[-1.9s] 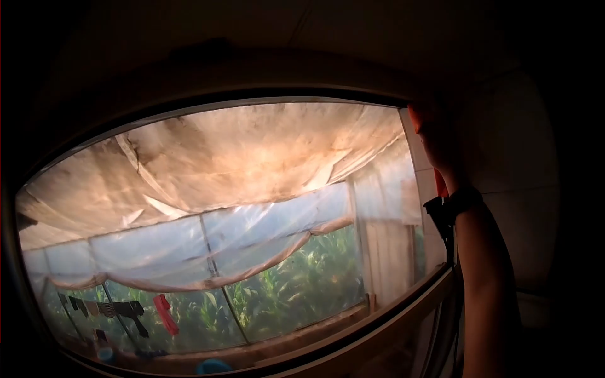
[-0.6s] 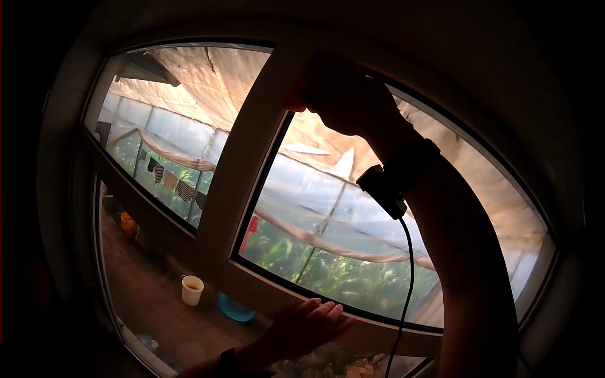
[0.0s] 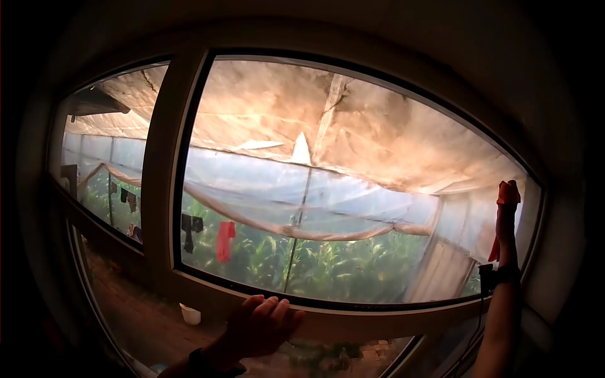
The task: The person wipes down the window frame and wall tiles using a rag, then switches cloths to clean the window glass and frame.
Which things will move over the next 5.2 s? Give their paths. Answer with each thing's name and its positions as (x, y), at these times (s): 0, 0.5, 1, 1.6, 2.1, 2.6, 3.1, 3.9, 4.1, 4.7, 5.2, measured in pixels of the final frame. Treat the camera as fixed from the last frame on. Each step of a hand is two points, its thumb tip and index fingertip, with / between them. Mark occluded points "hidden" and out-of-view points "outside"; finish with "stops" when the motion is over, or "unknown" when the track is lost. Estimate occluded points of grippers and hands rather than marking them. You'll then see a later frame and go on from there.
orange cleaning cloth: (506, 204) (289, 141) (507, 218) (433, 255) (506, 272) (522, 265) (479, 255) (491, 206) (516, 194) (535, 199) (396, 117)
left hand: (289, 327)/(300, 312) (288, 327)/(297, 310) (300, 331)/(297, 308) (297, 332)/(297, 307) (310, 335)/(308, 310) (320, 336)/(299, 303) (312, 335)/(298, 306) (323, 337)/(304, 305) (323, 336)/(308, 304) (308, 329)/(293, 301) (313, 335)/(301, 305)
right hand: (499, 193)/(504, 195) (257, 147)/(258, 132) (493, 208)/(497, 211) (407, 265)/(419, 236) (496, 273)/(508, 256) (519, 260)/(520, 256) (469, 263)/(473, 248) (488, 210)/(490, 198) (508, 197)/(511, 183) (532, 191)/(535, 183) (391, 131)/(377, 114)

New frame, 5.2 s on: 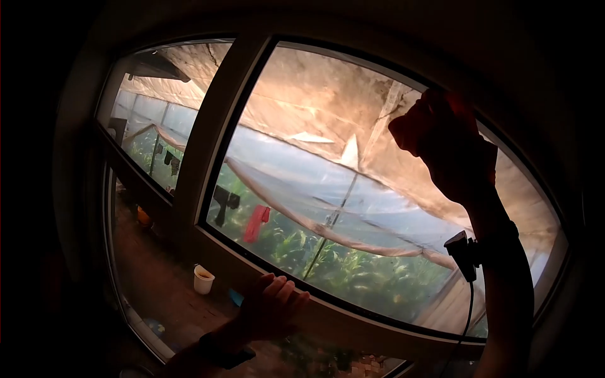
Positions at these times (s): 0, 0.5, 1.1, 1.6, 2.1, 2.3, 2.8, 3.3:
orange cleaning cloth: (440, 128) (258, 101) (226, 219) (247, 238) (389, 316) (442, 333) (252, 248) (341, 293)
left hand: (307, 325)/(306, 292) (284, 322)/(293, 297) (204, 247)/(205, 220) (233, 229)/(231, 204) (380, 330)/(401, 307) (434, 347)/(450, 333) (250, 248)/(263, 233) (342, 305)/(365, 303)
right hand: (433, 141)/(422, 120) (238, 114)/(232, 95) (220, 247)/(212, 236) (309, 362)/(304, 357) outside outside outside outside

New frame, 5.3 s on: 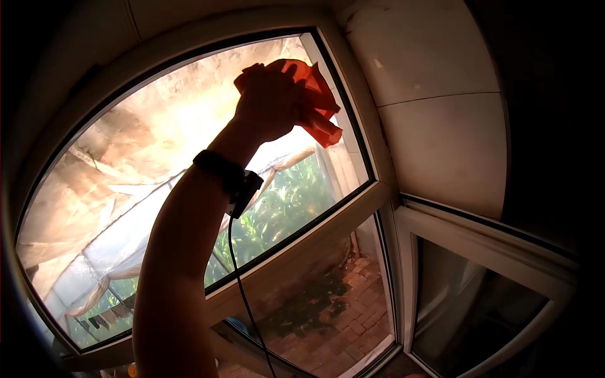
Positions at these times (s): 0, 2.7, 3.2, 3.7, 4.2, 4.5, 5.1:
orange cleaning cloth: (301, 94) hidden hidden (83, 356) (135, 336) (108, 349) (100, 352)

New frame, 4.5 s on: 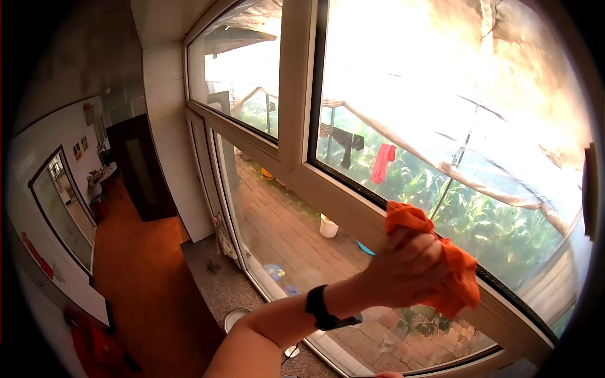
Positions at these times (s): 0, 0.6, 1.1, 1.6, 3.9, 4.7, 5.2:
orange cleaning cloth: (437, 257) (406, 237) (541, 336) (508, 310) hidden (420, 258) (293, 183)
left hand: (441, 282)/(448, 259) (410, 247)/(414, 220) unknown
right hand: (378, 376)/(377, 375) outside outside outside unknown

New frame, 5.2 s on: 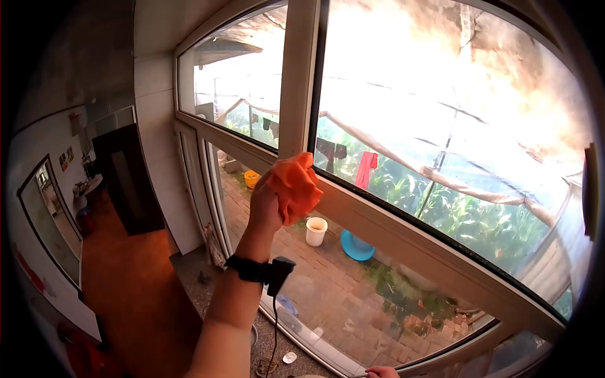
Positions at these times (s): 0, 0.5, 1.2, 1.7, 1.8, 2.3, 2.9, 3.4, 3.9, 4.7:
orange cleaning cloth: (295, 187) (300, 240) (338, 309) (352, 314) (349, 314) (370, 323) (395, 340) (354, 350) (366, 359) (440, 349)
left hand: (288, 176)/(297, 172) (281, 226)/(296, 220) (342, 314)/(353, 301) (323, 288)/(327, 289) (314, 281)/(317, 280) (296, 277)/(300, 269) (364, 354)/(369, 351) (355, 325)/(368, 330) (364, 338)/(380, 339) outside/(442, 350)
right hand: (368, 374)/(367, 371) (366, 335)/(362, 328) (348, 319)/(364, 292) (414, 318)/(410, 319) (426, 323)/(423, 325) (454, 322)/(451, 316) (424, 319)/(421, 311) outside/(347, 376) (370, 366)/(379, 346) (429, 364)/(445, 342)

